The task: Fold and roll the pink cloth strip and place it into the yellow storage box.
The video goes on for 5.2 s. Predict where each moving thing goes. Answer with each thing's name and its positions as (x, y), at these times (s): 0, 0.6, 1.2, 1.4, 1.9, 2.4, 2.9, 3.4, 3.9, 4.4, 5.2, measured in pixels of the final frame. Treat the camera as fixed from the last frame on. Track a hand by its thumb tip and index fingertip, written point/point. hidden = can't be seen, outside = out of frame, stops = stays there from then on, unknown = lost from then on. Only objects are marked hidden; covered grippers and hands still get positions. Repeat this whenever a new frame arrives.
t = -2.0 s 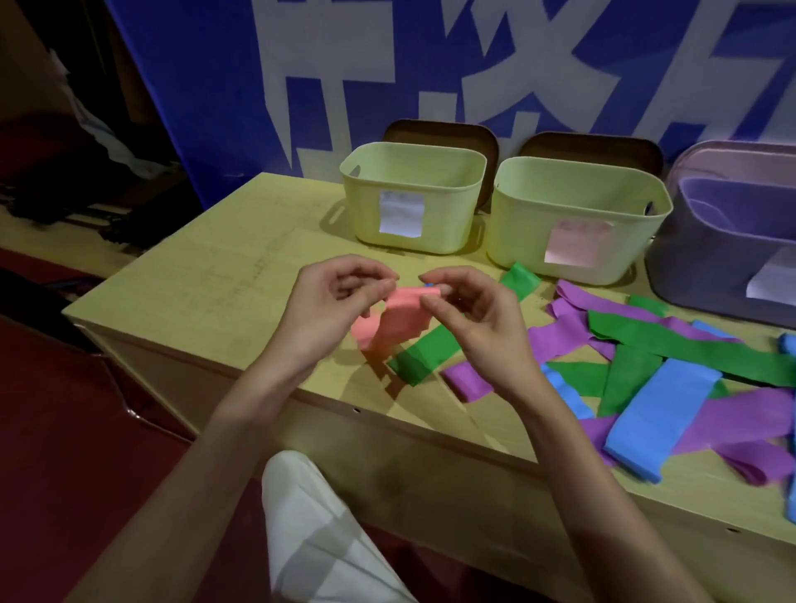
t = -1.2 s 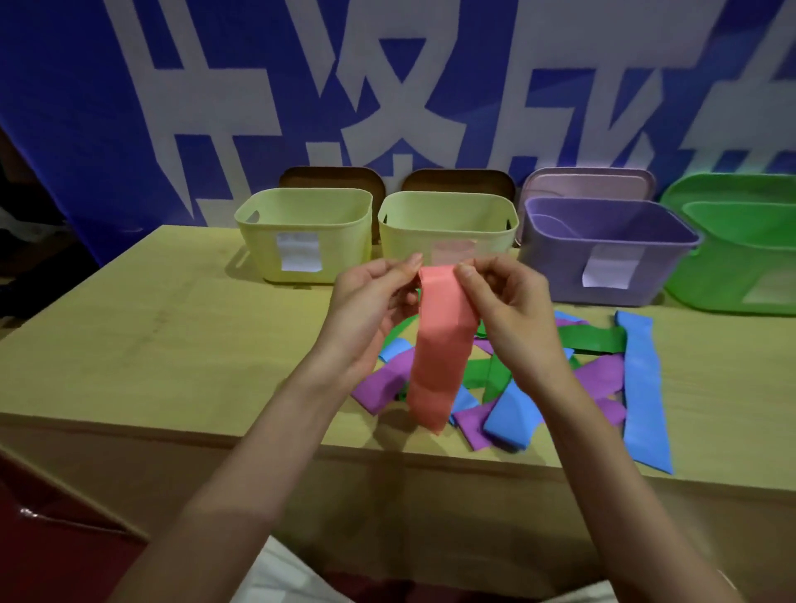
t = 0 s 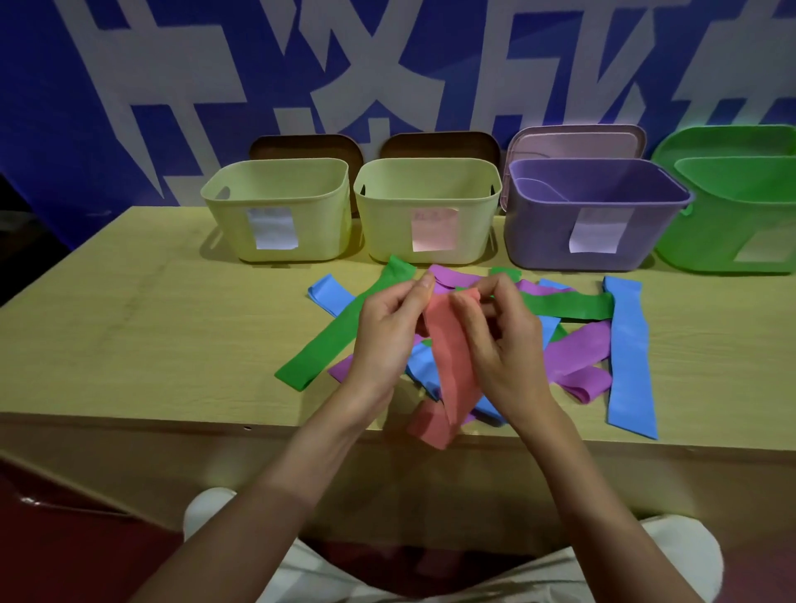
pink cloth strip: (454, 361) (465, 355) (463, 353) (472, 343) (481, 342) (485, 346) (462, 358) (452, 361) (456, 358) (439, 340) (443, 341)
left hand: (432, 271)/(430, 315) (443, 272)/(436, 321) (438, 271)/(434, 320) (452, 265)/(443, 312) (460, 267)/(462, 307) (462, 262)/(462, 321) (445, 288)/(435, 328) (423, 276)/(422, 326) (429, 287)/(428, 324) (409, 273)/(425, 317) (408, 273)/(415, 320)
right hand: (453, 292)/(465, 308) (471, 290)/(477, 309) (471, 291)/(469, 289) (480, 282)/(481, 300) (495, 286)/(488, 294) (499, 290)/(504, 313) (469, 295)/(474, 318) (453, 305)/(457, 296) (452, 299)/(460, 308) (441, 297)/(445, 287) (445, 299)/(448, 275)

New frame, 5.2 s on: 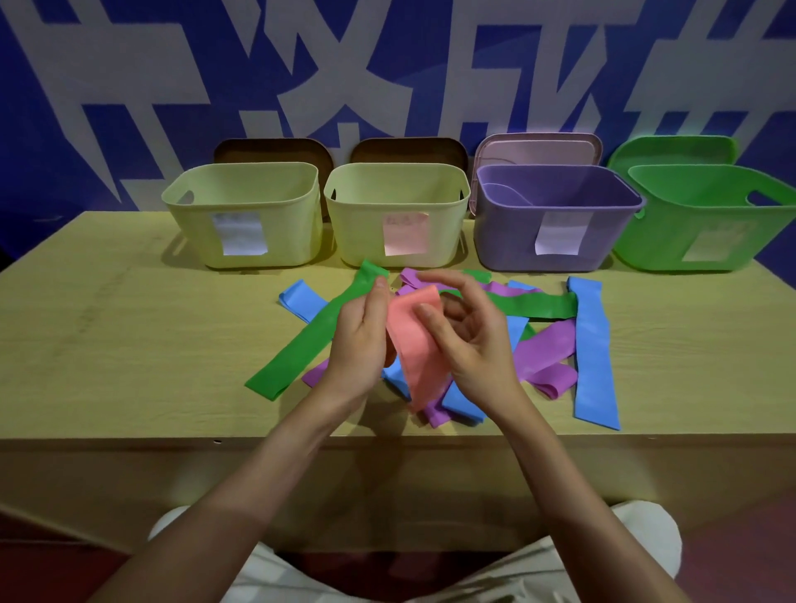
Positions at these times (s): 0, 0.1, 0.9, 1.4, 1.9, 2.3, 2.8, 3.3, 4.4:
left hand: (380, 277)/(389, 324) (384, 277)/(403, 328) (385, 285)/(393, 326) (398, 290)/(396, 336) (384, 277)/(386, 324) (375, 283)/(381, 328) (384, 285)/(386, 334) (377, 293)/(378, 331) (381, 287)/(376, 341)
right hand: (418, 303)/(420, 279) (418, 303)/(419, 290) (422, 307)/(419, 282) (422, 305)/(423, 308) (411, 305)/(418, 298) (410, 308)/(411, 292) (410, 308)/(415, 303) (404, 306)/(404, 294) (402, 311)/(402, 303)

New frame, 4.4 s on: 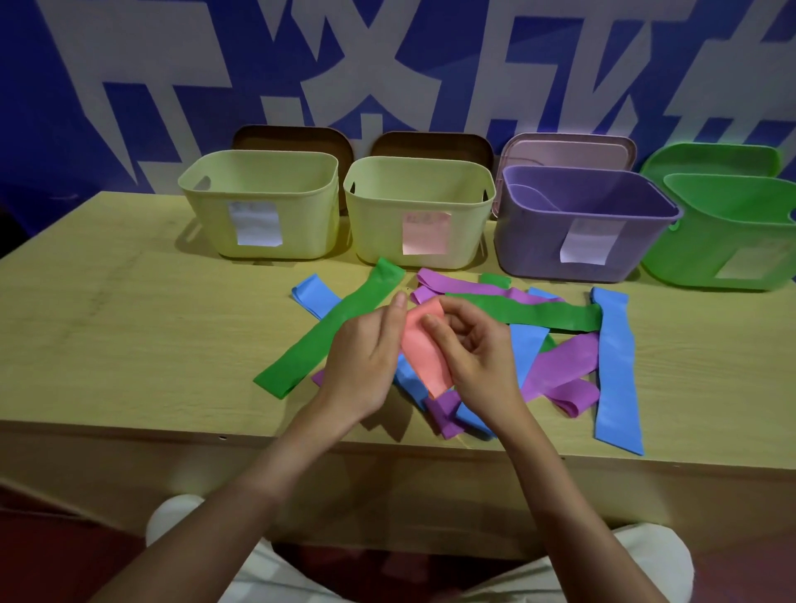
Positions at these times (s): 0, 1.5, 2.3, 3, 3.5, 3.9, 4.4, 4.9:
pink cloth strip: (424, 347) (409, 327) (413, 316) (408, 326) (397, 338) (389, 330) (389, 292) (409, 243)
left hand: (403, 292)/(394, 348) (393, 289)/(385, 331) (388, 280)/(394, 341) (401, 296)/(389, 331) (389, 327)/(399, 341) (385, 322)/(397, 344) (380, 288)/(391, 293) (404, 244)/(406, 245)
right hand: (422, 318)/(423, 309) (412, 318)/(415, 297) (420, 316)/(422, 281) (418, 319)/(413, 307) (408, 337)/(401, 325) (403, 325)/(394, 312) (401, 284)/(390, 276) (434, 233)/(423, 215)

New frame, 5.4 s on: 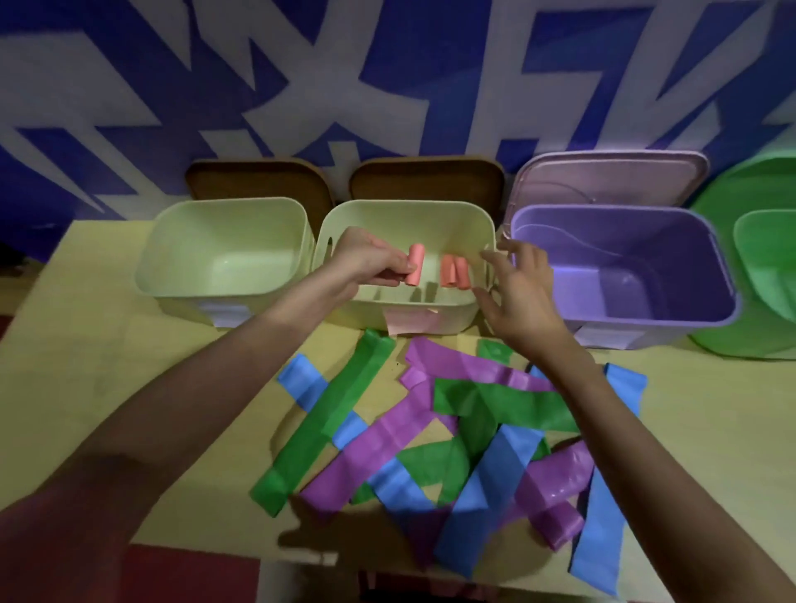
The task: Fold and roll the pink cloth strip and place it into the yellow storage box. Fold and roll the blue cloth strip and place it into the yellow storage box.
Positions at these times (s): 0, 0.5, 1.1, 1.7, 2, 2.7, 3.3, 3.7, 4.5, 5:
pink cloth strip: (414, 265) (434, 266) (435, 270) (430, 276) (430, 276) hidden hidden hidden hidden hidden
blue cloth strip: (491, 487) (491, 487) (491, 487) (491, 487) (491, 487) (491, 487) (499, 458) (519, 399) (433, 381) (363, 392)
left hand: (415, 273)/(408, 263) (437, 274)/(427, 266) (433, 270)/(415, 267) (369, 334)/(376, 328) (357, 377)/(362, 373) (346, 441)/(349, 437) (367, 481)/(371, 479) (407, 462)/(412, 453) (405, 504)/(407, 463) (296, 493)/(293, 463)
right hand: (480, 283)/(485, 255) (482, 282)/(488, 259) (479, 277)/(487, 256) (460, 342)/(454, 322) (445, 390)/(438, 371) (450, 452)/(452, 431) (451, 544)/(464, 542) (536, 446)/(537, 481) (481, 495)/(465, 466) (417, 360)/(416, 379)

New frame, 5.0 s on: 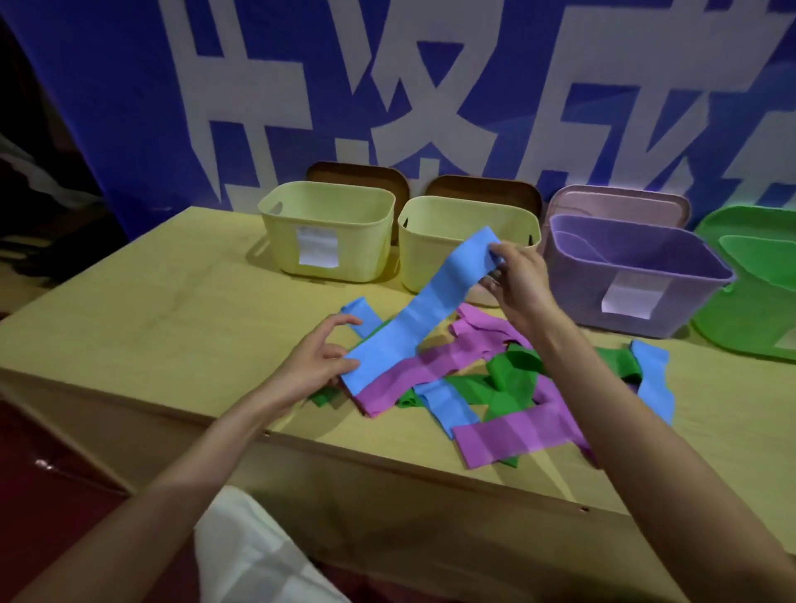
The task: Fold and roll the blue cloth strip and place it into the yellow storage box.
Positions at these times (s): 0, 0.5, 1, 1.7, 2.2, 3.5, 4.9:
blue cloth strip: (423, 313) (317, 334) (314, 339) (304, 339) stops
left hand: (358, 365)/(364, 333) (297, 396)/(298, 388) (300, 390)/(304, 383) (292, 385)/(297, 381) (283, 411)/(282, 405) (276, 425)/(279, 416) (276, 429)/(277, 396)
right hand: (489, 251)/(491, 253) (311, 264)/(312, 263) (314, 290)/(306, 279) (317, 404)/(309, 395) (312, 414)/(302, 410) (316, 434)/(311, 407) (318, 432)/(308, 402)

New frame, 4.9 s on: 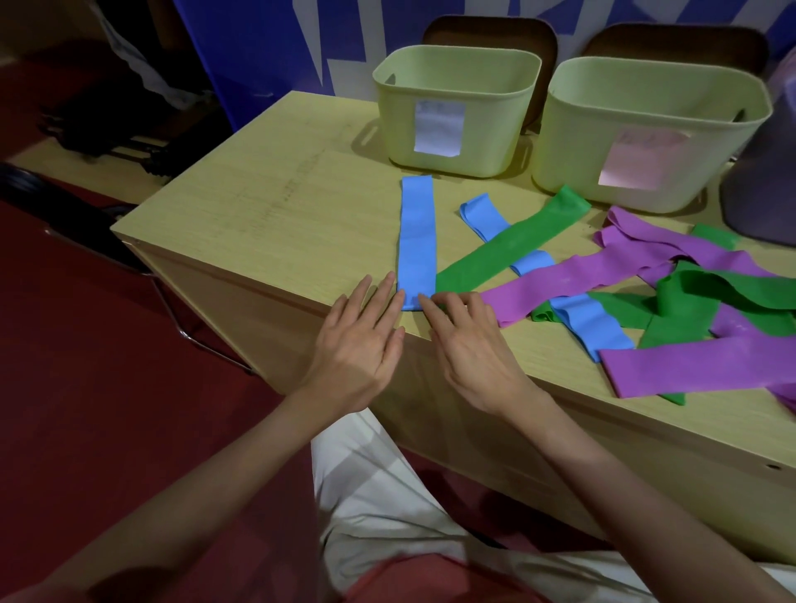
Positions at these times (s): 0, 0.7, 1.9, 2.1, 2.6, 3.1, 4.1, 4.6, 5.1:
blue cloth strip: (418, 242) (416, 239) (414, 258) (436, 227) (564, 335) (645, 402) (658, 385) (640, 391) (637, 372)
left hand: (398, 326)/(395, 294) (398, 302)/(395, 270) (400, 237)/(408, 236) (430, 177)/(430, 181) (538, 183)/(553, 206) (648, 268)/(629, 307) (656, 271)/(638, 316) (636, 273)/(623, 322) (620, 262)/(616, 318)
right hand: (441, 335)/(428, 303) (439, 316)/(427, 291) (432, 241)/(427, 234) (459, 191)/(453, 186) (596, 200)/(590, 233) (673, 306)/(678, 312) (704, 304)/(690, 333) (668, 313)/(688, 319) (672, 312)/(684, 303)

